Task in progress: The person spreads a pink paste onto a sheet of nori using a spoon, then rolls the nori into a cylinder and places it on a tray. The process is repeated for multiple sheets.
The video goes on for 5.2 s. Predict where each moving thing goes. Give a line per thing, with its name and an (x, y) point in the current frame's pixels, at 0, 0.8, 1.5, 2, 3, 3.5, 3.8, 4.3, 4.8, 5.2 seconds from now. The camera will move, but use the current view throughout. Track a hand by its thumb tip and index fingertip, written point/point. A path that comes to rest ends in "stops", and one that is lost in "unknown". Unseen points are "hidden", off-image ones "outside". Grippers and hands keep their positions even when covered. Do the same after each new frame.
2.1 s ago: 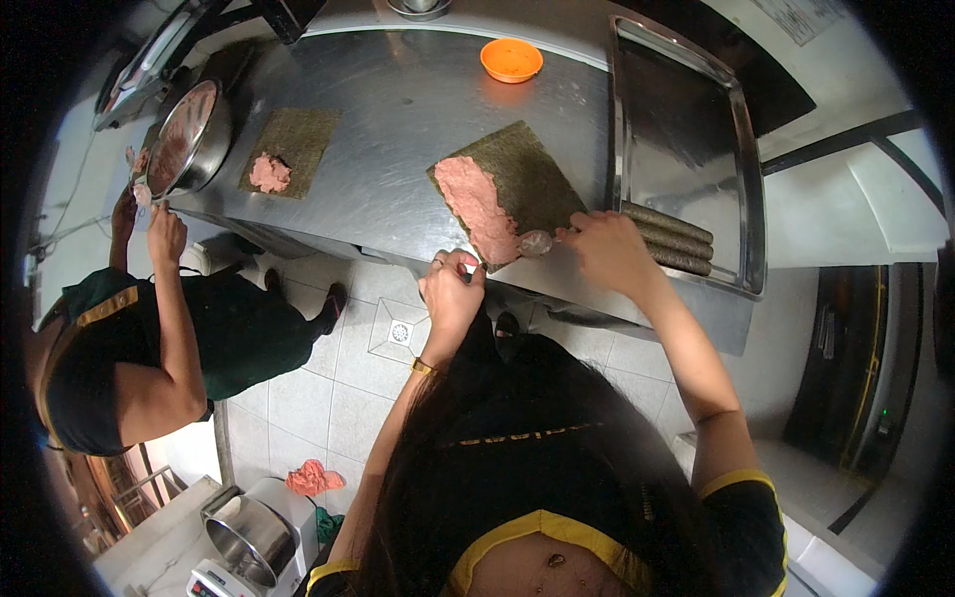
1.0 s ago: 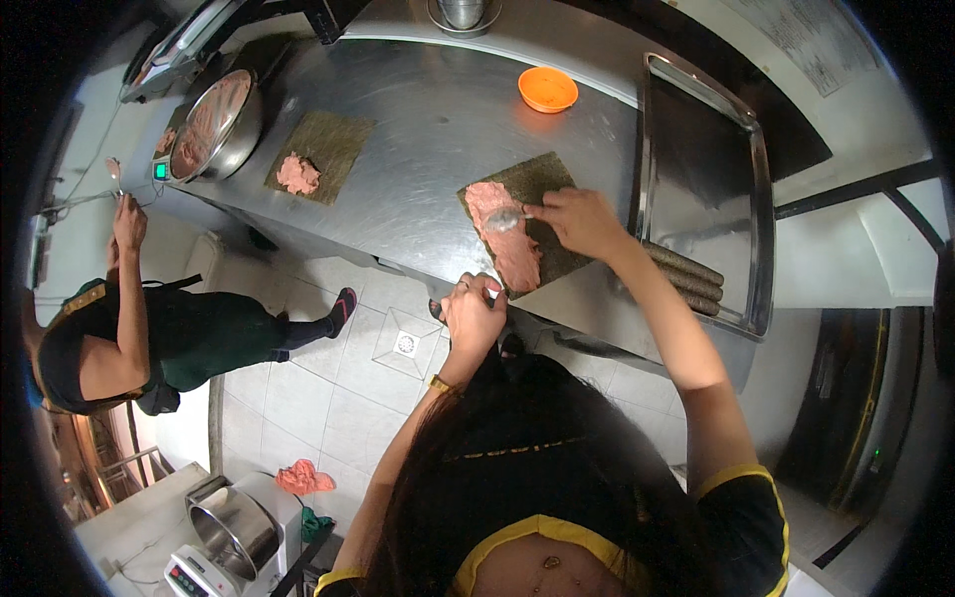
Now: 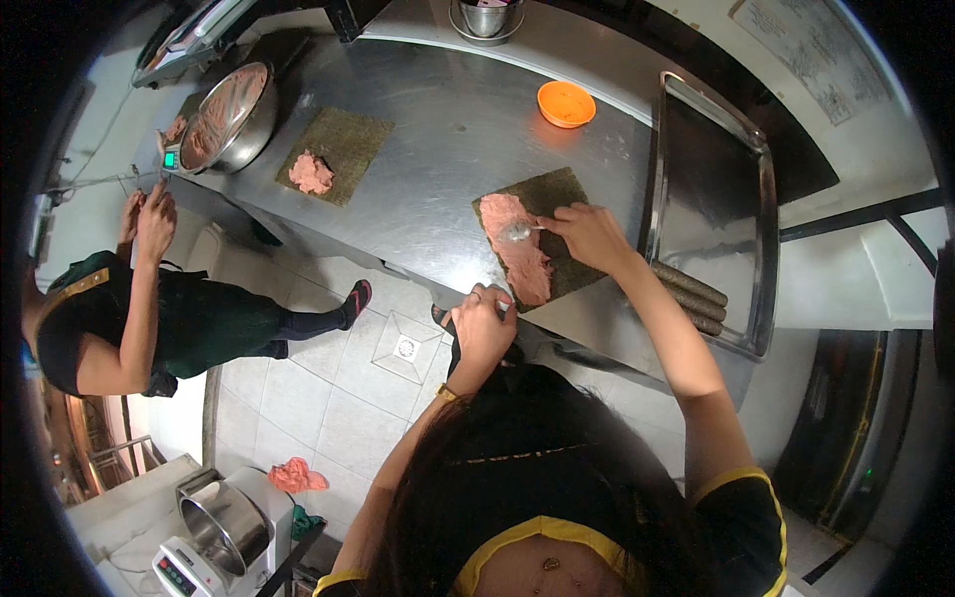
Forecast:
metal spoon: (533, 227) (513, 188) (529, 190) (533, 212) (573, 286) (547, 290) (553, 301) (586, 274) (560, 287) (575, 285)
right hand: (564, 235)/(541, 223) (543, 196)/(528, 186) (558, 196)/(537, 187) (568, 218)/(548, 210) (608, 292)/(591, 287) (579, 300)/(562, 289) (583, 308)/(574, 301) (619, 283)/(597, 266) (584, 291)/(566, 275) (608, 286)/(584, 281)

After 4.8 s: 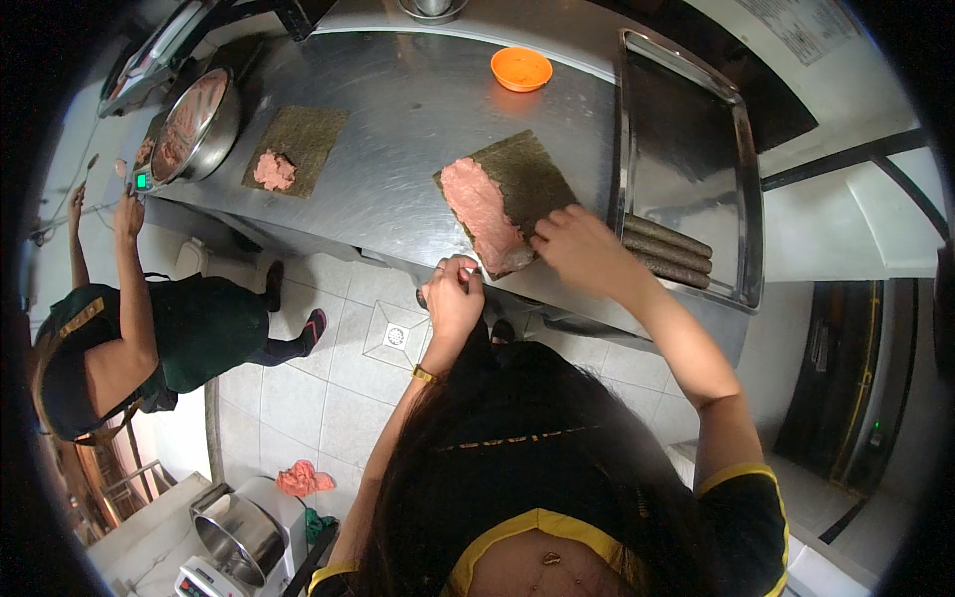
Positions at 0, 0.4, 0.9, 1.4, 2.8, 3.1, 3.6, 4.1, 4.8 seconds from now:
metal spoon: (531, 251) (547, 248) (502, 197) (524, 212) (525, 199) (506, 171) (494, 197) (489, 217) (531, 242)
left hand: (475, 277)/(471, 267) (484, 282)/(473, 269) (485, 281)/(473, 268) (484, 282)/(473, 267) (610, 303)/(586, 259) (607, 296)/(581, 248) (600, 294)/(590, 254) (601, 300)/(589, 262) (595, 294)/(574, 245)
right hand: (557, 253)/(537, 239) (582, 245)/(556, 243) (539, 198)/(516, 192) (560, 212)/(538, 207) (550, 224)/(538, 212) (532, 190)/(519, 178) (520, 214)/(499, 189) (521, 237)/(506, 214) (577, 264)/(560, 248)

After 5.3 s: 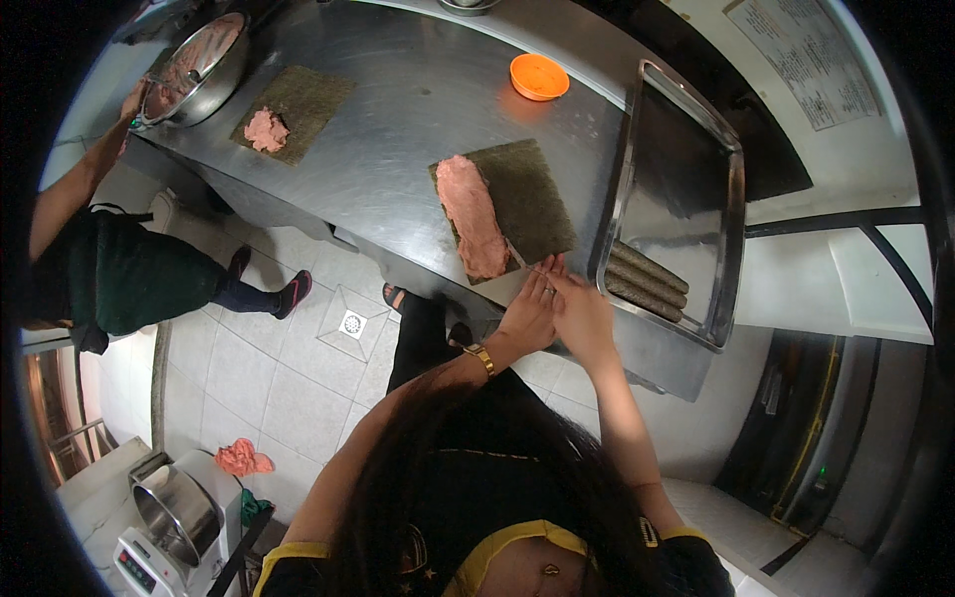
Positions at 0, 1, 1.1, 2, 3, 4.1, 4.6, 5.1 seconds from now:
metal spoon: (516, 257) (511, 274) (499, 286) (510, 263) (508, 212) (504, 172) (495, 151) (467, 146)
right hand: (560, 298)/(549, 273) (535, 314)/(531, 287) (527, 314)/(520, 289) (525, 285)/(521, 255) (514, 246)/(509, 211) (542, 185)/(521, 173) (533, 144)/(508, 143) (494, 125)/(475, 133)

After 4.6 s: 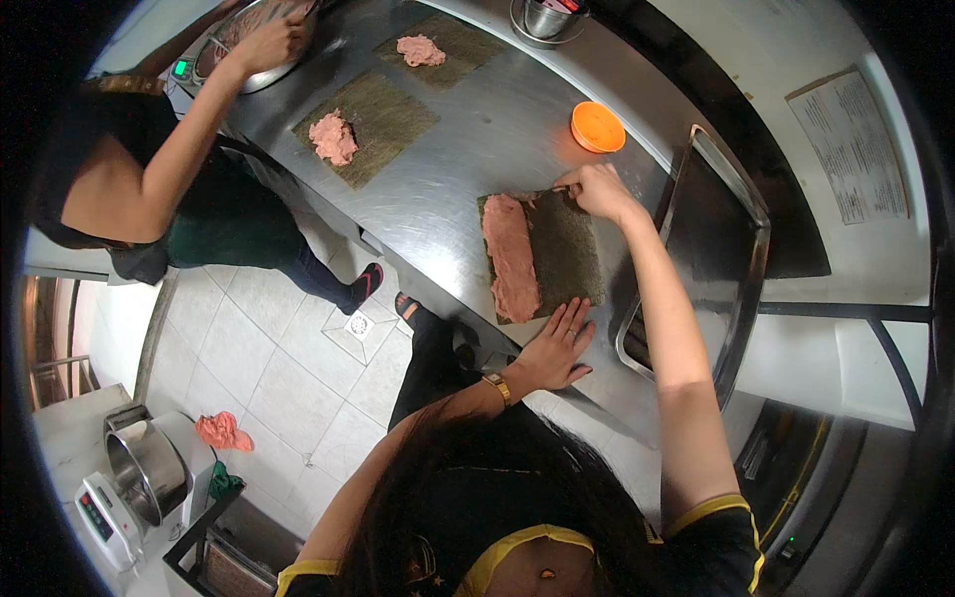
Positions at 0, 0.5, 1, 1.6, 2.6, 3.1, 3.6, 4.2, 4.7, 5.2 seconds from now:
metal spoon: (542, 193) (517, 183) (529, 225) (532, 219) (523, 210) (541, 318) (535, 299) (555, 267) (533, 271) (532, 236)
left hand: (589, 368)/(590, 323) (589, 368)/(590, 325) (590, 370)/(591, 325) (589, 368)/(589, 325) (587, 366)/(586, 322) (582, 367)/(579, 323) (583, 367)/(579, 326) (547, 379)/(565, 353) (442, 344)/(450, 324) (449, 290)/(452, 271)
right hand: (579, 193)/(555, 186) (547, 168)/(526, 171) (567, 209)/(543, 204) (573, 224)/(545, 212) (562, 223)/(542, 209) (578, 325)/(559, 308) (568, 314)/(552, 291) (596, 287)/(579, 266) (573, 286)/(554, 275) (572, 256)/(552, 240)

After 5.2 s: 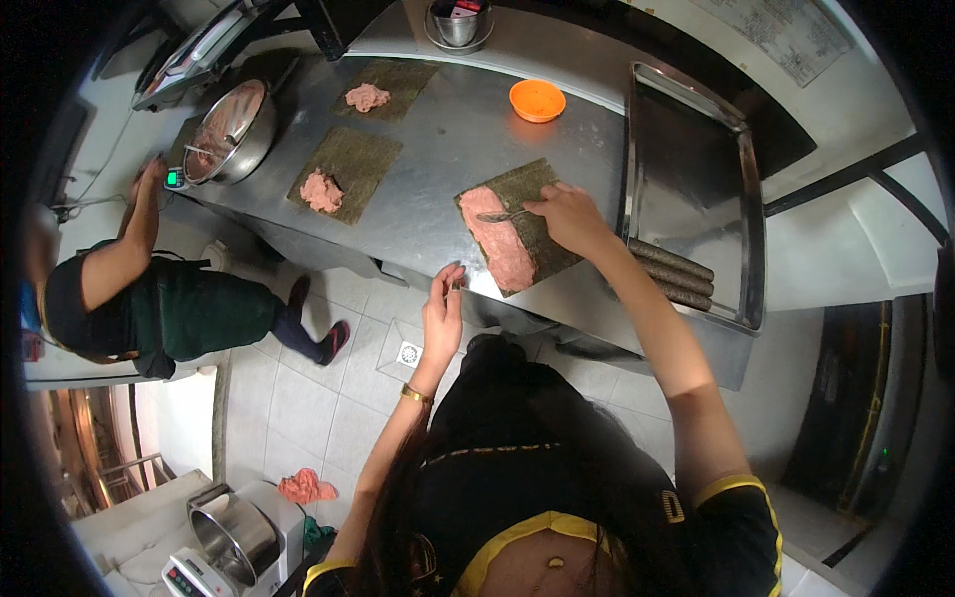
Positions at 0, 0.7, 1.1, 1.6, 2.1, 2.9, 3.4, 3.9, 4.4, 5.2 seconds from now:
metal spoon: (510, 215) (517, 199) (533, 229) (531, 255) (530, 273) (524, 301) (538, 297) (537, 311) (524, 284) (541, 302)
left hand: (454, 284)/(453, 268) (437, 236)/(447, 228) (439, 220)/(446, 213) (442, 209)/(448, 196) (449, 231)/(452, 212) (493, 326)/(506, 301) (496, 329)/(509, 300) (495, 333)/(509, 306) (497, 332)/(509, 305) (495, 327)/(504, 298)
right hand: (551, 219)/(530, 212) (558, 213)/(532, 198) (571, 232)/(542, 226) (570, 261)/(546, 254) (573, 282)/(546, 265) (538, 355)/(538, 309) (552, 339)/(554, 305) (552, 333)/(556, 327) (547, 307)/(542, 284) (563, 324)/(563, 311)

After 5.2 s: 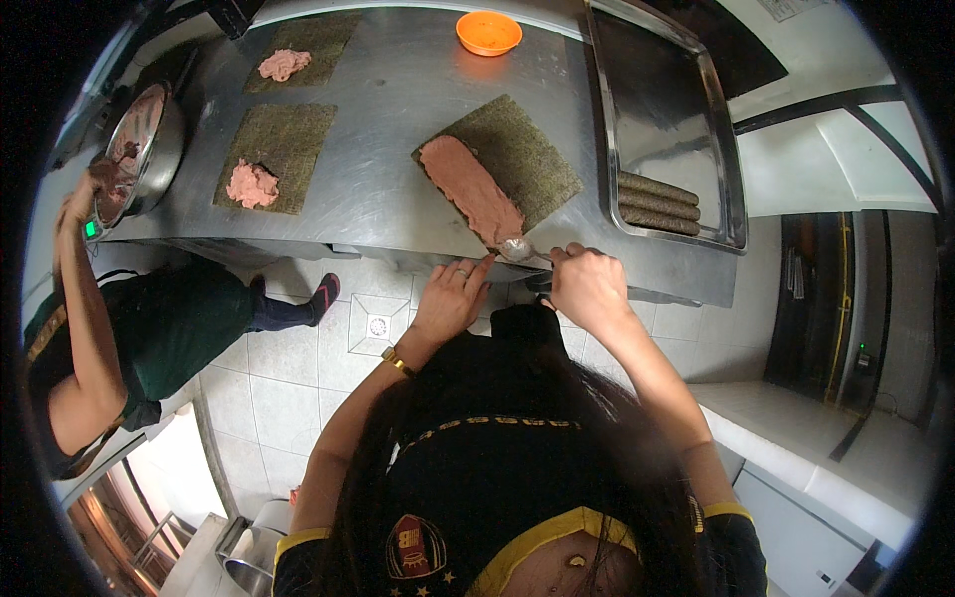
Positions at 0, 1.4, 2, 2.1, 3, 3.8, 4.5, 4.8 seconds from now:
metal spoon: (533, 252) (542, 224) (515, 211) (504, 172) (555, 215) (494, 161) (476, 151) (493, 165)
right hand: (562, 272)/(558, 258) (580, 231)/(560, 223) (559, 197)/(533, 196) (553, 180)/(530, 175) (596, 228)/(584, 217) (537, 148)/(517, 149) (510, 131)/(495, 131) (524, 144)/(509, 143)

